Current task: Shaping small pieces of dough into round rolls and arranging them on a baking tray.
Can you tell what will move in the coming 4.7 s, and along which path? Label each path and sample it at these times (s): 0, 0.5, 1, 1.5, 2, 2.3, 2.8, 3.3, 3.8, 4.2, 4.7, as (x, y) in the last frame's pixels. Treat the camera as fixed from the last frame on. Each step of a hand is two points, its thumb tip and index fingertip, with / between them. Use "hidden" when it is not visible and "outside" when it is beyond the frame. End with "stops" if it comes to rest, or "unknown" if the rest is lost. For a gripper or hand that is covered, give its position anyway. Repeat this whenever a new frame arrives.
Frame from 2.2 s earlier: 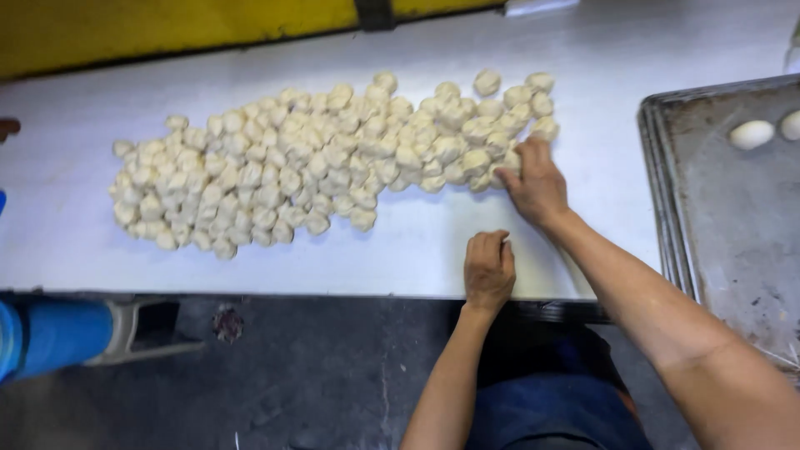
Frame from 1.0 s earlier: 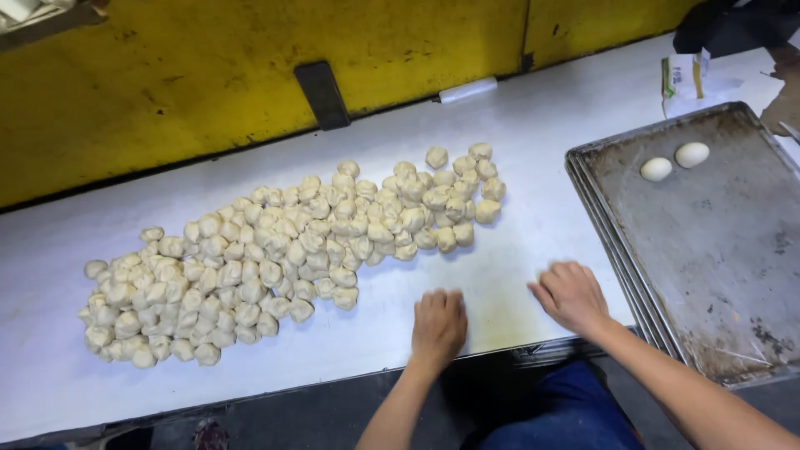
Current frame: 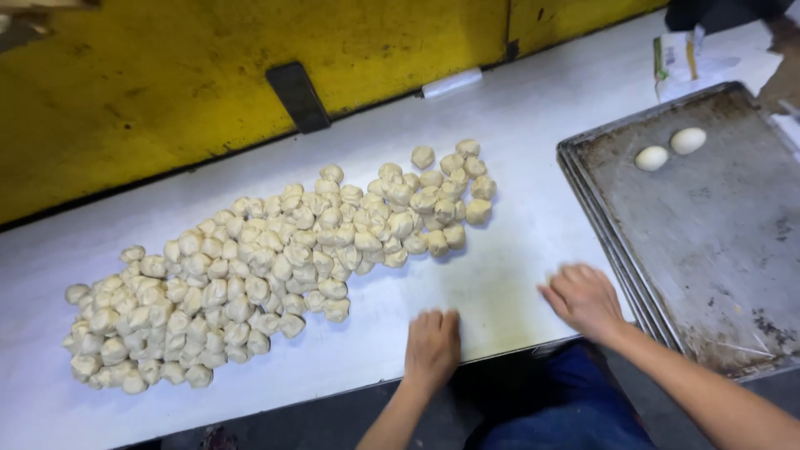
dough ball: hidden hidden hidden hidden hidden hidden (560, 303) (745, 122) (730, 129) stops
dough ball: hidden hidden hidden hidden hidden hidden (481, 309) (584, 274) (701, 235) (725, 169) (724, 176)
left hand: (453, 325)/(453, 319) (458, 326)/(462, 315) (460, 313)/(461, 302) (461, 299)/(465, 291) (479, 272)/(478, 262) (478, 293)/(478, 285) (489, 323)/(484, 293) (739, 225)/(732, 169) (679, 175)/(671, 127) (509, 281)/(501, 261) (454, 294)/(445, 286)
right hand: (542, 289)/(558, 292) (541, 294)/(561, 302) (542, 291)/(563, 299) (544, 280)/(566, 287) (516, 261)/(538, 270) (542, 292)/(567, 298) (570, 317)/(553, 290) (735, 131)/(751, 104) (724, 158)/(767, 109) (708, 178)/(722, 157) (487, 189)/(499, 165)

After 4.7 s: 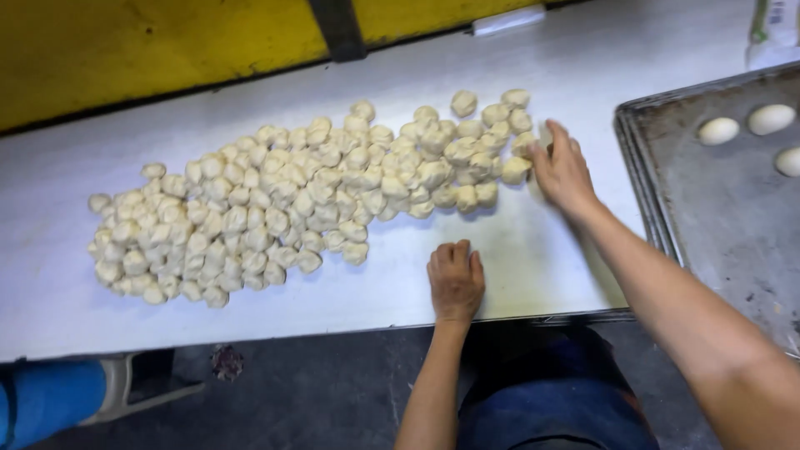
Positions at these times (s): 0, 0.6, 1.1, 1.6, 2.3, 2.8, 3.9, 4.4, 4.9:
dough ball: (525, 145) (575, 246) hidden hidden hidden hidden hidden hidden hidden
dough ball: (515, 169) (492, 272) hidden hidden hidden hidden hidden hidden hidden
left hand: (476, 252)/(468, 244) (493, 274)/(496, 254) (498, 282)/(499, 277) (517, 269)/(517, 263) (481, 297)/(487, 283) (500, 285)/(508, 273) (485, 273)/(487, 265) (498, 254)/(501, 247) (514, 237)/(516, 232)
right hand: (528, 147)/(544, 124) (566, 246)/(577, 227) (524, 276)/(548, 280) (531, 246)/(551, 253) (563, 276)/(578, 281) (556, 265)/(573, 273) (573, 261)/(594, 270) (570, 236)/(591, 250) (547, 221)/(560, 228)

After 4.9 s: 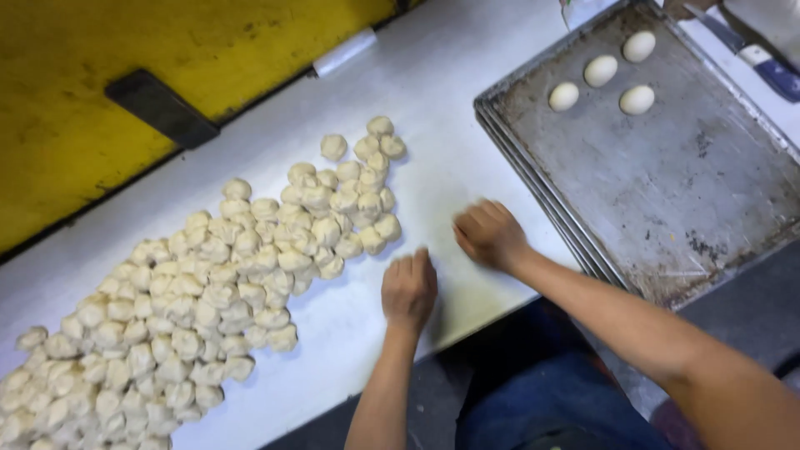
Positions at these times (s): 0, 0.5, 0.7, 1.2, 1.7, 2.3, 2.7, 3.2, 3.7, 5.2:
dough ball: hidden (503, 249) (692, 95) (696, 61) (669, 74) (672, 74) stops
dough ball: hidden (433, 287) (544, 215) (611, 120) (601, 123) stops
dough ball: (388, 228) (388, 228) (388, 228) (388, 228) (388, 228) (388, 228) (446, 266) (496, 276) hidden hidden
dough ball: (371, 239) (371, 239) (371, 239) (371, 239) (371, 239) (371, 239) (385, 293) hidden hidden hidden
left hand: (426, 257)/(425, 251) (445, 303)/(428, 276) (559, 226)/(542, 189) (613, 130)/(614, 101) (609, 175)/(605, 114) (410, 305)/(404, 298) (400, 295)/(383, 284) (405, 318)/(402, 327) (409, 305)/(408, 306) (410, 231)/(402, 218)
right hand: (452, 226)/(465, 229) (512, 260)/(497, 235) (688, 100)/(691, 90) (653, 105)/(678, 60) (665, 93)/(678, 56) (456, 264)/(454, 258) (435, 276)/(445, 252) (472, 286)/(488, 271) (480, 268)/(498, 265) (432, 210)/(458, 212)

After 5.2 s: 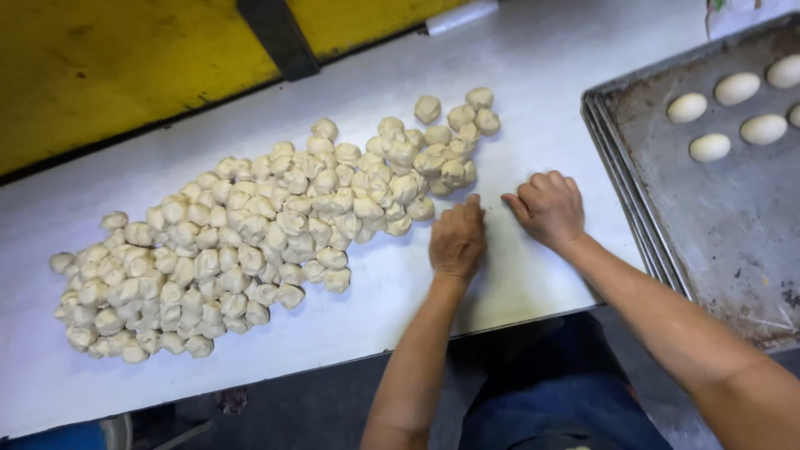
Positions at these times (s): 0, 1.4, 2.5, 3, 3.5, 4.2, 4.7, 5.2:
left hand: (481, 210)/(474, 196) (483, 216)/(483, 206) (760, 239)/(778, 208) (507, 269)/(506, 257) (463, 272)/(462, 266) (462, 282)/(459, 285) (458, 278)/(458, 274) (457, 261)/(456, 250)
right hand: (503, 196)/(528, 204) (509, 208)/(513, 206) (781, 234)/outside (599, 291)/(597, 283) (488, 256)/(501, 241) (562, 267)/(551, 243) (544, 264)/(562, 262) (534, 232)/(555, 239)

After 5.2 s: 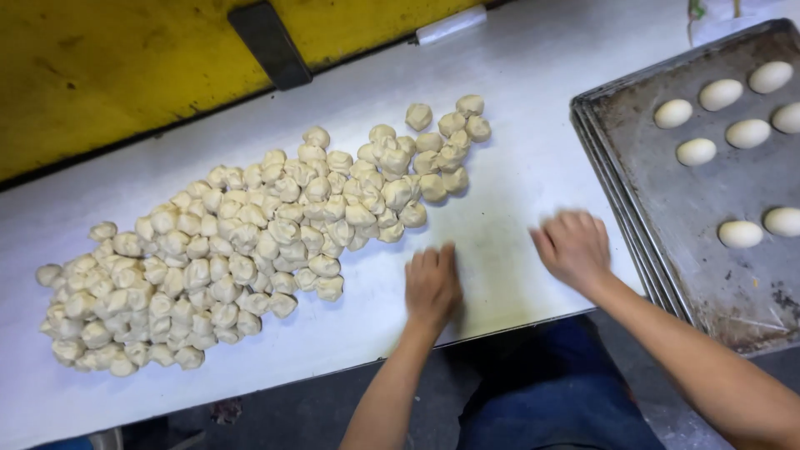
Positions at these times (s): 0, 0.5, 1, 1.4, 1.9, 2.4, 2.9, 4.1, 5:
dough ball: hidden hidden hidden hidden hidden hidden (566, 261) outside hidden
dough ball: hidden hidden hidden hidden hidden hidden (490, 274) outside hidden
left hand: (453, 260)/(452, 248) (444, 265)/(447, 250) (450, 264)/(454, 249) (449, 285)/(450, 273) (460, 241)/(461, 226) (477, 226)/(478, 215) (487, 285)/(482, 256) (713, 288)/(719, 240) (445, 272)/(438, 265)
right hand: (531, 232)/(552, 238) (543, 234)/(563, 244) (536, 227)/(560, 238) (554, 258)/(576, 264) (530, 222)/(557, 229) (523, 214)/(537, 218) (572, 276)/(564, 245) outside (471, 116)/(484, 101)

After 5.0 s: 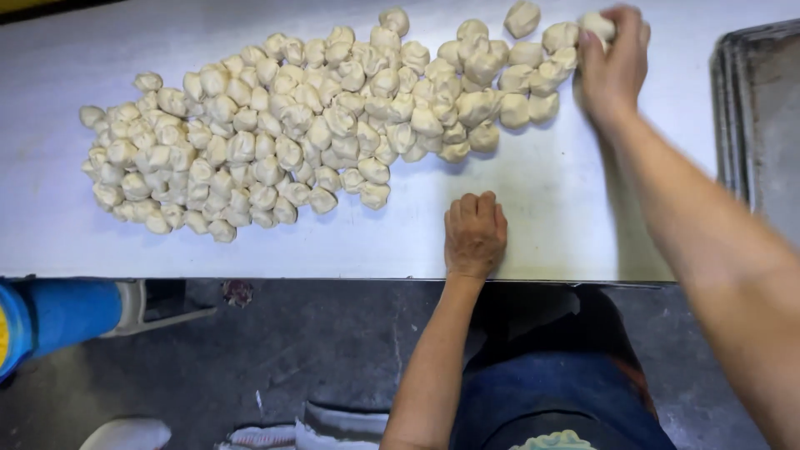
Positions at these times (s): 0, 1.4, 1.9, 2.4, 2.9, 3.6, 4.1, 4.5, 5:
left hand: (499, 205)/(493, 197) (552, 166)/(561, 153) (551, 155)/(559, 140) (529, 187)/(534, 170) (501, 218)/(511, 198) (548, 147)/(556, 131) (550, 153)/(558, 136) (506, 215)/(518, 199) (529, 198)/(532, 187)
right hand: (581, 33)/(604, 16) (576, 142)/(596, 153) (589, 128)/(611, 144) (602, 155)/(621, 172) (613, 188)/(630, 208) (582, 133)/(607, 150) (588, 138)/(613, 157) (618, 194)/(639, 214) (602, 188)/(625, 207)

